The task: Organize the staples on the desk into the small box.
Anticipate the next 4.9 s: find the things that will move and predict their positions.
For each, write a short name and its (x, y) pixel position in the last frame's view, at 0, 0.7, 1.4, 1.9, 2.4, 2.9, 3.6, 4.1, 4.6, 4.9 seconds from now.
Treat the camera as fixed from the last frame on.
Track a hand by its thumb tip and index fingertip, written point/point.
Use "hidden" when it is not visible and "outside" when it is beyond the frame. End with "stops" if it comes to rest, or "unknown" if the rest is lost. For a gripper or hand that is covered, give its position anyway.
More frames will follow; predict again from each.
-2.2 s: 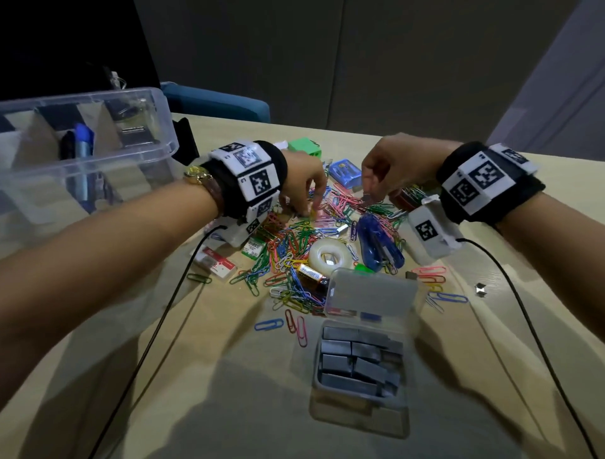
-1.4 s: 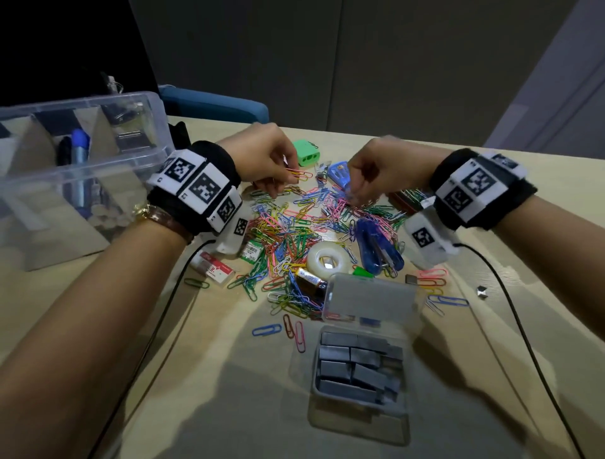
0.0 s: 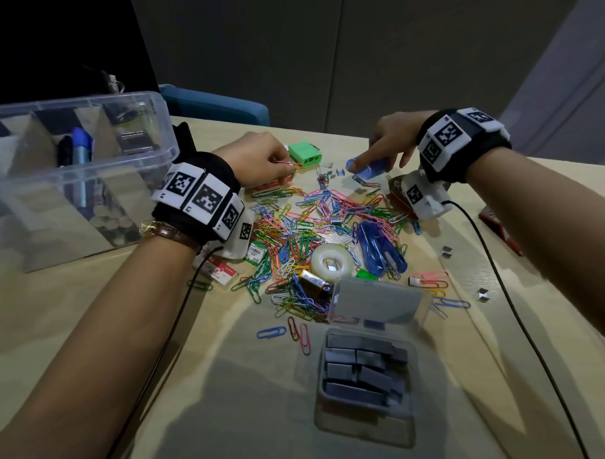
light blue pencil sharpener: (370, 168) (354, 195) stops
short strip of staples: hidden hidden (355, 306) (342, 285) (349, 289) (382, 260) (430, 216) (419, 188) (337, 168) (313, 153)
short strip of staples: (331, 238) hidden hidden hidden hidden hidden hidden hidden hidden (348, 240)
left hand: (297, 165)/(285, 180) (351, 234)/(304, 216) (318, 293)/(298, 248) (303, 193)/(288, 209) (315, 192)/(307, 200) (302, 197)/(306, 212) (326, 202)/(329, 200) (364, 183)/(370, 178) (331, 170)/(331, 160) (304, 153)/(308, 149)
right hand: (349, 169)/(377, 167) (372, 267)/(410, 256) (399, 382)/(378, 325) (345, 287)/(334, 271) (348, 302)/(333, 272) (385, 241)/(385, 237) (441, 215)/(430, 209) (414, 194)/(415, 177) (377, 238)/(372, 230) (351, 248)/(341, 232)

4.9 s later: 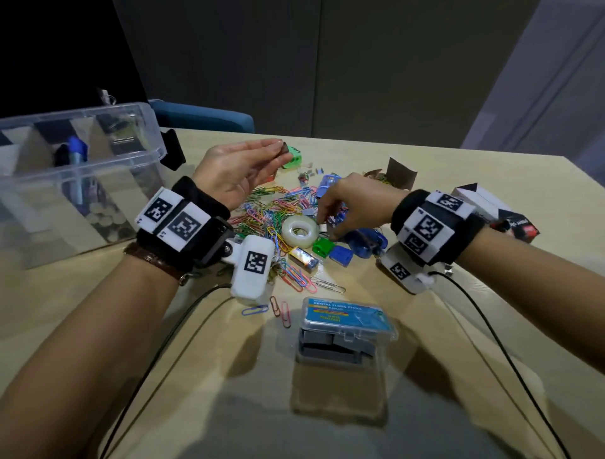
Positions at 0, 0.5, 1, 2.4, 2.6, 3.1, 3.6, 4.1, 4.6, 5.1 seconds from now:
small clear plastic box with blue-labelled lid: (342, 332) (342, 332) (342, 332) (342, 332) (342, 332) (342, 332) (341, 335) (339, 320) (341, 322) (341, 326)
short strip of staples: (285, 148) (274, 146) (290, 169) (315, 171) (318, 172) (323, 170) (340, 174) (396, 277) hidden hidden
short strip of staples: (324, 228) (338, 195) (341, 188) (324, 171) (324, 173) (328, 171) (346, 173) (398, 274) (372, 342) (369, 344)
left hand: (278, 149)/(281, 145) (267, 141)/(274, 139) (277, 171)/(289, 163) (310, 174)/(299, 162) (310, 173)/(299, 162) (316, 159)/(300, 152) (337, 338)/(354, 293) (333, 259)/(324, 266) (332, 255)/(324, 269) (329, 258)/(330, 275)
right hand: (328, 235)/(318, 221) (345, 198)/(329, 193) (349, 202)/(333, 182) (328, 173)/(324, 165) (329, 181)/(326, 166) (327, 176)/(327, 164) (341, 173)/(341, 160) (398, 277)/(390, 267) (369, 345)/(378, 329) (366, 326)/(373, 328)

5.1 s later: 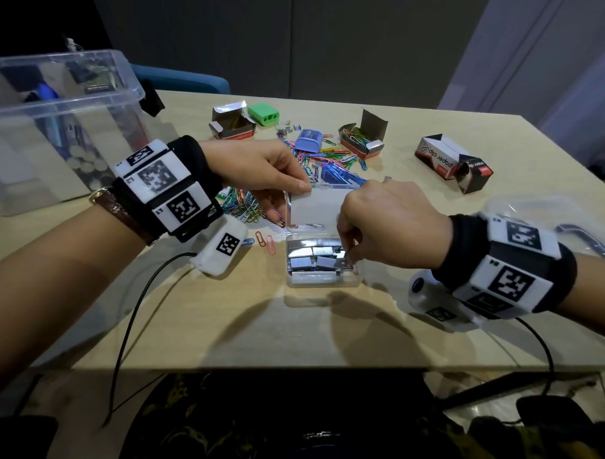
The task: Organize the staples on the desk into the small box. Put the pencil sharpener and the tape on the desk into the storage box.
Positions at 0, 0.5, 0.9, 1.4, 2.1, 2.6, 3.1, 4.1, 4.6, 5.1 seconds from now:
small clear plastic box with blue-labelled lid: (321, 253) (336, 253) (394, 240) (438, 196) (430, 202) (430, 202) (430, 202) hidden hidden hidden
light blue pencil sharpener: (308, 141) (308, 141) (308, 141) (308, 141) (308, 141) (310, 140) (282, 58) (44, 9) (18, 19) (50, 32)
large green pencil sharpener: (264, 115) (264, 115) (264, 115) (264, 115) (264, 115) (264, 115) (264, 115) (261, 112) (258, 109) (165, 16)
translucent blue stapler: (339, 176) (339, 176) (339, 176) (339, 176) (339, 176) (349, 144) (338, 175) (333, 173) stops
left hand: (309, 188)/(310, 207) (322, 201)/(324, 208) (390, 188)/(380, 193) (364, 118)/(367, 119) (264, 134)/(262, 131) (309, 150)/(310, 121) (280, 78)/(273, 53) (48, 31)/outside (10, 25)/outside (55, 57)/(55, 34)
right hand: (343, 246)/(349, 244) (356, 214)/(354, 188) (408, 195)/(414, 188) (467, 160)/(463, 147) (328, 174)/(354, 161) (332, 145)/(349, 140) (314, 168)/(338, 152) (259, 119)/(253, 110) (263, 117)/(260, 104) (155, 30)/outside

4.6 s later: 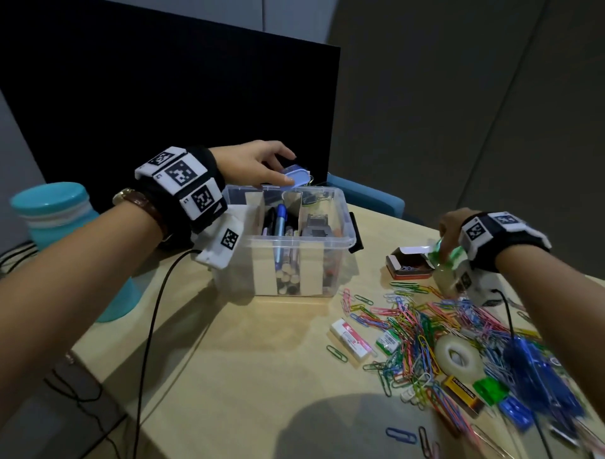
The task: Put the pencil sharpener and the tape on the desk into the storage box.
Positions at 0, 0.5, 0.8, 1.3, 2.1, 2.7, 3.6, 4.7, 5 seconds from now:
light blue pencil sharpener: (296, 177) (309, 183) (314, 194) (315, 200) (318, 204) (318, 206) (321, 197) (414, 204) (322, 179)
large green pencil sharpener: (442, 254) (392, 177) (369, 166) (396, 181) (368, 280) (367, 286) (392, 194) (512, 265) (557, 291)
translucent blue stapler: (539, 379) (539, 379) (539, 379) (539, 379) (539, 379) (539, 379) (539, 379) (543, 341) (545, 330)
left hand: (291, 182)/(293, 156) (304, 199)/(310, 183) (313, 199)/(318, 189) (309, 209)/(323, 189) (315, 211)/(323, 193) (318, 209)/(314, 196) (317, 200)/(317, 185) (425, 194)/(430, 179) (317, 161)/(316, 154)
right hand: (445, 262)/(447, 250) (380, 186)/(397, 163) (362, 176)/(369, 158) (384, 172)/(383, 170) (372, 297)/(360, 261) (364, 295)/(362, 271) (387, 182)/(391, 186) unknown

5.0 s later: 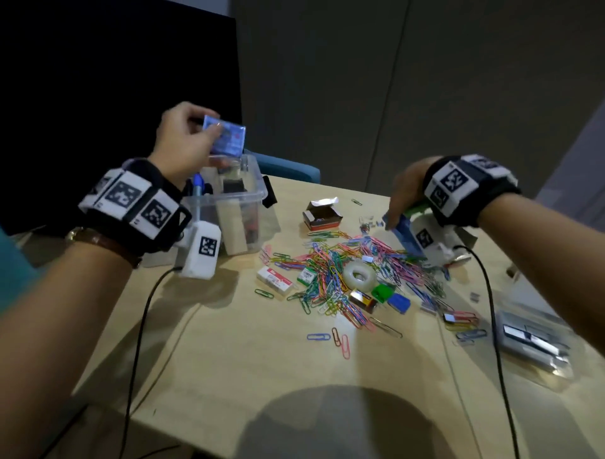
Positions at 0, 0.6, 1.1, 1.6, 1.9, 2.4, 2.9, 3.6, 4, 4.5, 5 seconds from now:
light blue pencil sharpener: (225, 137) (183, 162) (186, 164) (185, 162) (186, 162) (193, 164) (191, 164) (191, 163) (192, 163) (190, 161) (235, 134)
large green pencil sharpener: (414, 209) hidden hidden hidden hidden (261, 156) (232, 166) (233, 173) (229, 174) stops
translucent blue stapler: (407, 237) (237, 154) (232, 176) (228, 177) (225, 175) (224, 164) stops
left hand: (218, 121)/(218, 116) (174, 157)/(165, 145) (179, 162)/(173, 149) (183, 163)/(172, 148) (187, 165)/(173, 150) (192, 163)/(174, 148) (194, 164)/(174, 148) (193, 164)/(174, 148) (194, 163)/(175, 148) (191, 162)/(169, 143) (223, 158)/(208, 140)
right hand: (393, 230)/(408, 226) (236, 147)/(241, 136) (219, 174)/(243, 162) (217, 167)/(237, 160) (214, 165)/(240, 154) (229, 133)/(233, 144) (225, 165)/(220, 146) (230, 175)/(235, 155) (224, 175)/(235, 160) (221, 165)/(216, 150) (236, 147)/(233, 126)

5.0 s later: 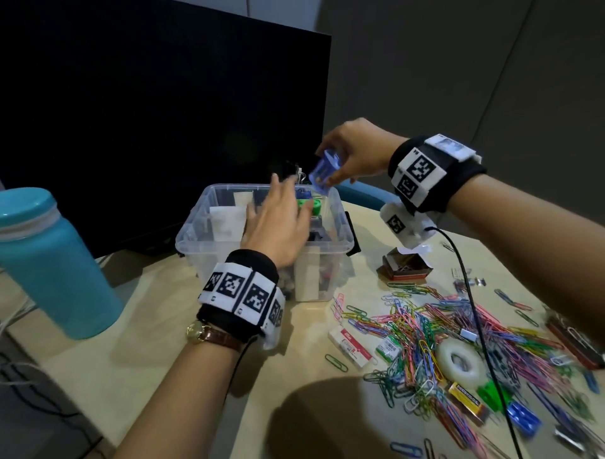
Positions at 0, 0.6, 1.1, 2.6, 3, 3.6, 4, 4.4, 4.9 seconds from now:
light blue pencil sharpener: (326, 170) (324, 205) (324, 210) (324, 204) stops
white eraser with red sleeve: (351, 346) (351, 346) (351, 346) (363, 355) (374, 315) (393, 239) (303, 225) hidden hidden
eraser with yellow and black sleeve: (468, 400) (468, 400) (468, 400) (468, 400) (477, 408) (475, 381) (396, 242) (349, 205) (345, 201)
left hand: (308, 197)/(293, 174) (327, 223)/(310, 207) (325, 226)/(310, 200) (350, 365)/(355, 337) (399, 332)/(381, 324) (400, 235)/(397, 213) (306, 206)/(296, 208) (315, 216)/(299, 210) (331, 230)/(313, 225)
right hand: (322, 183)/(321, 157) (318, 215)/(333, 194) (318, 201)/(327, 191) (470, 362)/(460, 331) (459, 409)/(469, 382) (463, 378)/(455, 358) (396, 229)/(410, 232) (355, 198)/(355, 198) (350, 196)/(350, 193)

